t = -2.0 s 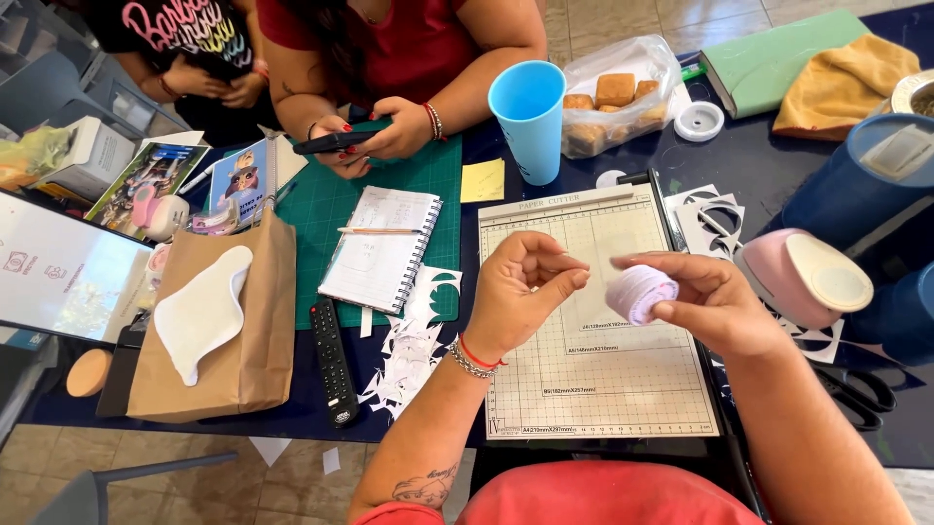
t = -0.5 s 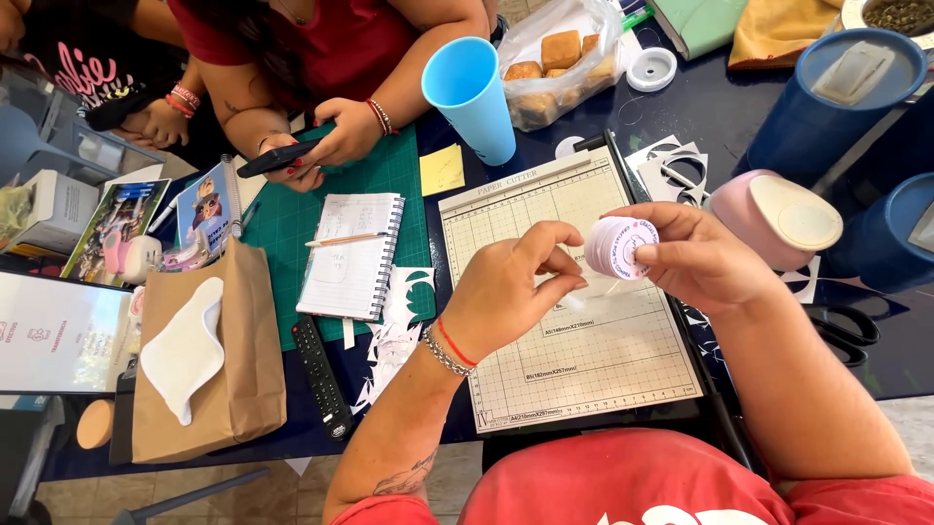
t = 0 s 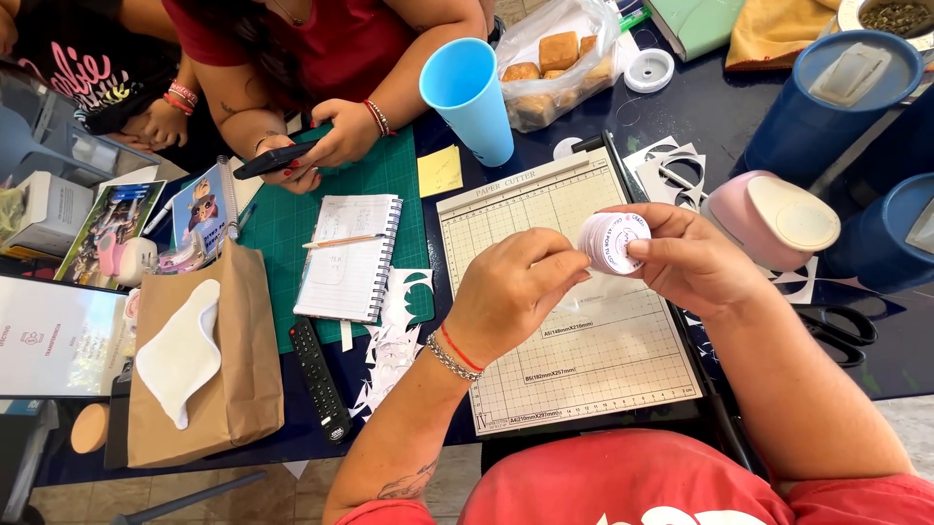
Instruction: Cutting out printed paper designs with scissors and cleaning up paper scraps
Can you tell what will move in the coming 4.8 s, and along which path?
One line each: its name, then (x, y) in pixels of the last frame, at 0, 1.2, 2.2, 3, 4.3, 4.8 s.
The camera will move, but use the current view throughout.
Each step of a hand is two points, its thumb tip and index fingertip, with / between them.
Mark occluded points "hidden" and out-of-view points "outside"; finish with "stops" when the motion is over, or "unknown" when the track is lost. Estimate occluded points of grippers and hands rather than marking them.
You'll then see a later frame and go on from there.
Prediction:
stack of round printed paper labels: (614, 244) (597, 251) (576, 264) (568, 307) hidden hidden
left hand: (581, 265)/(585, 259) (584, 271)/(569, 227) (583, 260)/(568, 230) (602, 340)/(592, 270) (192, 230)/(189, 235) (143, 201)/(147, 211)
right hand: (632, 248)/(600, 216) (607, 274)/(602, 218) (587, 276)/(587, 238) (573, 287)/(578, 286) unknown

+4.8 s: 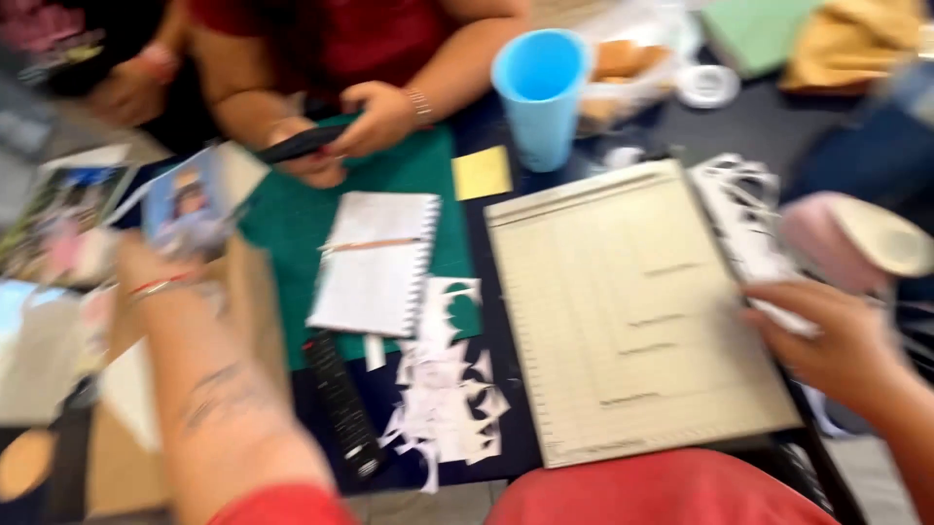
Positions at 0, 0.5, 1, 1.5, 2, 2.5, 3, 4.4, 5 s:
pile of white paper scraps and strips: (442, 382) (442, 382) (442, 382) (442, 382) (440, 402) (458, 404) (462, 400) stops
left hand: (108, 200)/(109, 212) (369, 404)/(371, 364) (493, 502)/(487, 458) (431, 500)/(453, 482) (469, 517)/(441, 480) (493, 491)/(460, 439) (496, 495)/(461, 444) (486, 495)/(458, 449) (458, 473)/(476, 440)
right hand: (747, 319)/(744, 289) (586, 367)/(584, 266) (575, 403)/(548, 323) (468, 453)/(465, 359) (413, 372)/(421, 298) (446, 374)/(423, 329) (426, 395)/(409, 391) (449, 415)/(438, 416) outside

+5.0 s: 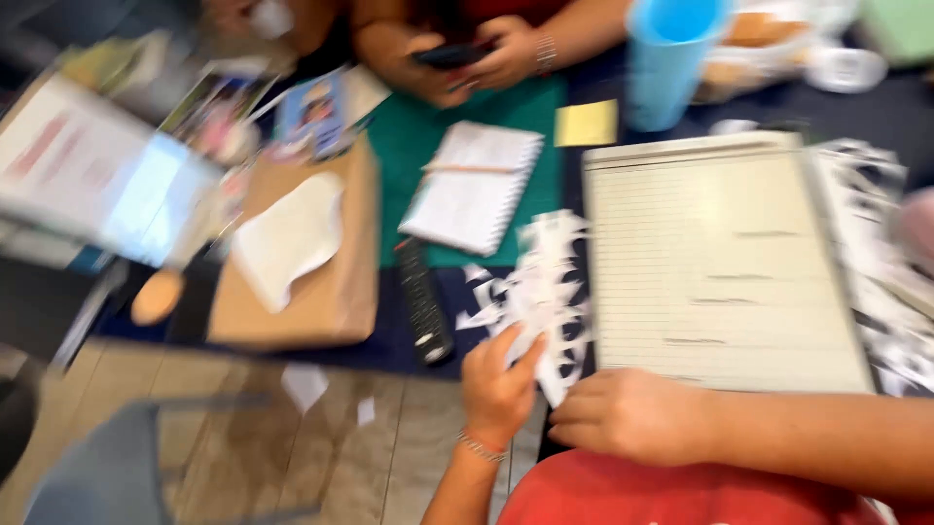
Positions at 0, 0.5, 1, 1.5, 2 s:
pink and white paper punch: (916, 233) outside outside (859, 108) (926, 112)
pile of white paper scraps and strips: (537, 299) (546, 282) stops
left hand: (522, 361)/(543, 338) (537, 321)/(558, 299) (560, 348)/(547, 315) (567, 349)/(545, 312) (566, 356)/(541, 318)
right hand: (571, 440)/(555, 432) (905, 256)/outside (929, 167)/(933, 144) (855, 90)/(869, 86) outside

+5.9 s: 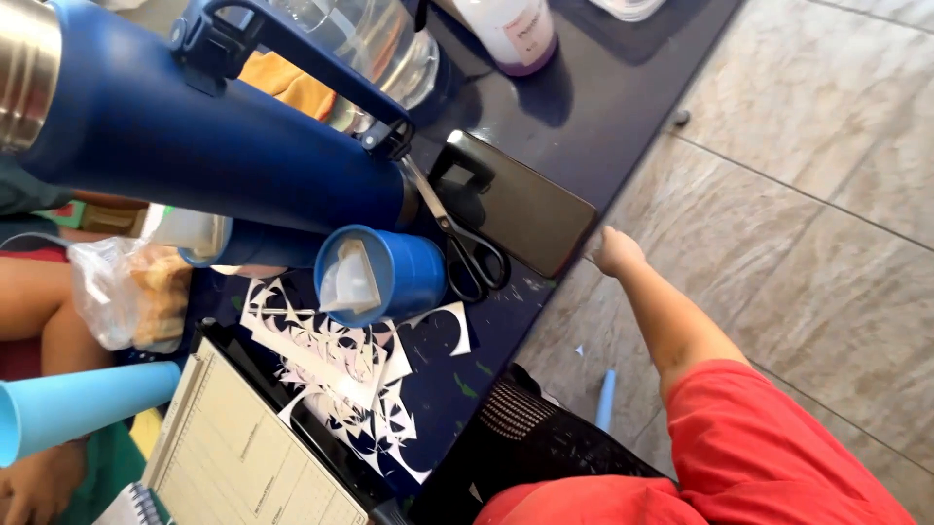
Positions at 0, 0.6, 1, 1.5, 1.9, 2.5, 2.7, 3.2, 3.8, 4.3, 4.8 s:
trash bin with black liner: hidden hidden (627, 280) (627, 313) (594, 367) (572, 398) (581, 409) (585, 405) (588, 408) (587, 416) (596, 419)
pile of white paper scraps with circular holes: (339, 372) (339, 372) (339, 372) (339, 372) (383, 370) (464, 385) (475, 384) (521, 400) (510, 396) (510, 396) (546, 413)
thin white craft knife pen: (312, 340) (312, 340) (312, 340) (312, 340) (312, 340) (312, 340) (312, 340) (361, 364) hidden hidden (274, 328)
right hand: (599, 253)/(600, 248) (593, 235)/(600, 235) (636, 300)/(659, 301) (667, 333)/(665, 344) (649, 376)/(650, 377) (626, 414)/(631, 411) (638, 427)/(640, 424) (644, 424)/(648, 418) (645, 420)/(651, 417) (644, 430)/(646, 425) (655, 453)/(657, 445)

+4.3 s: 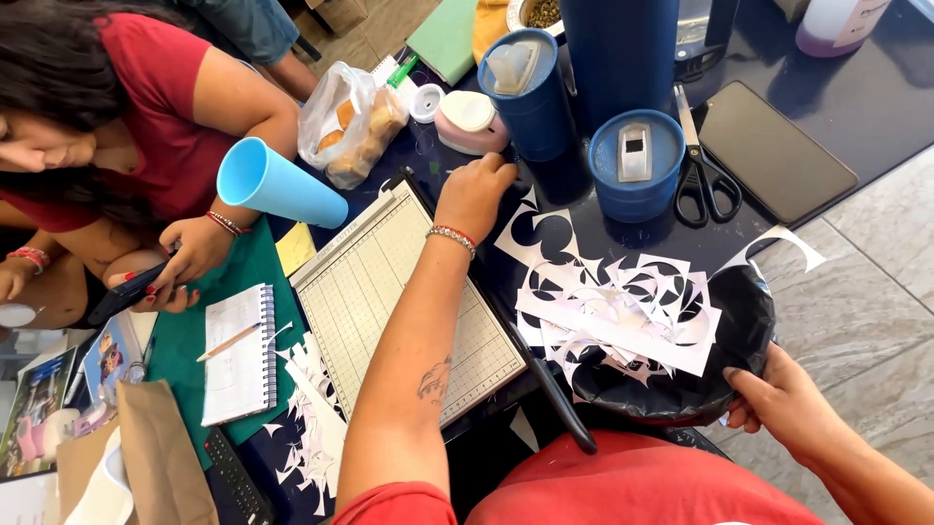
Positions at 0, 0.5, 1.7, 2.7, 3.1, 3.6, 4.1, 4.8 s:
pile of white paper scraps with circular holes: (616, 314) (644, 335) (667, 339) (675, 335) (670, 336) (657, 348) (643, 339) (640, 342)
left hand: (492, 185)/(509, 180) (636, 320)/(587, 234) (560, 317)/(543, 279) (687, 371)/(628, 281) (644, 361)/(589, 283) (655, 409)/(623, 335) (612, 391)/(523, 324) (663, 470)/(660, 388)
right hand: (731, 373)/(732, 371) (735, 392)/(737, 388) (733, 397)/(740, 397) (728, 393)/(732, 392) (728, 393)/(734, 392) (722, 400)/(726, 387) (710, 400)/(711, 374) (698, 400)/(702, 384)

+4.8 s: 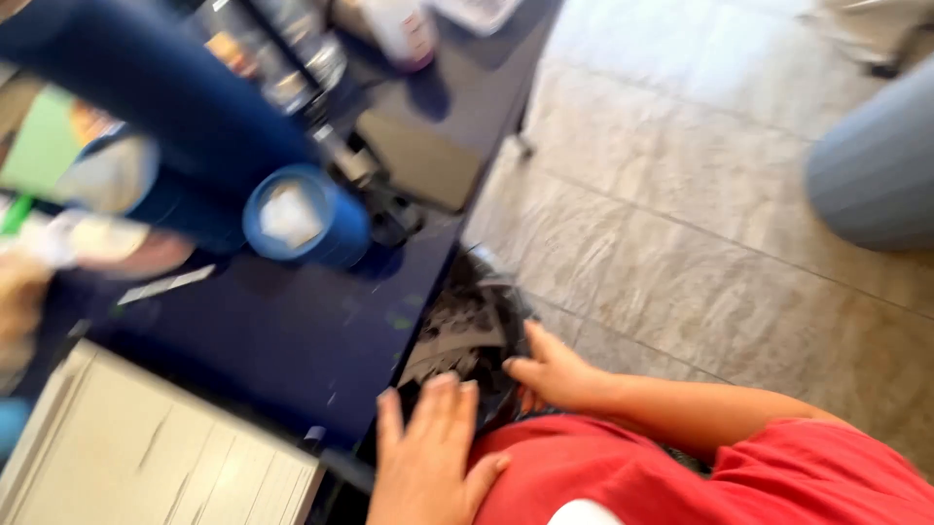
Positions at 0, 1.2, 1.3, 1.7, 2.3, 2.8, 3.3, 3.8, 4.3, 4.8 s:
trash bin with black liner: (467, 335) (484, 316) (488, 320) (471, 330) (471, 329) (485, 321) (479, 313) (498, 307) (594, 274) hidden
pile of white paper scraps with circular holes: (455, 335) (464, 322) (467, 328) (460, 328) (460, 322) (464, 321) (465, 322) (498, 313) (605, 252) hidden
left hand: (504, 451)/(466, 383) (495, 393)/(477, 379) (423, 411)/(426, 405) (318, 419)/(319, 418) (328, 387)/(331, 395) (474, 412)/(424, 354) (458, 374)/(371, 338) (511, 403)/(535, 374) outside/(479, 402) unknown
right hand: (510, 363)/(508, 347) (522, 350)/(529, 346) (522, 350)/(529, 344) (522, 352)/(528, 351) (521, 353)/(528, 346) (520, 352)/(525, 349) (522, 343)/(523, 338) (563, 341)/(559, 334) (678, 302)/(689, 320) unknown

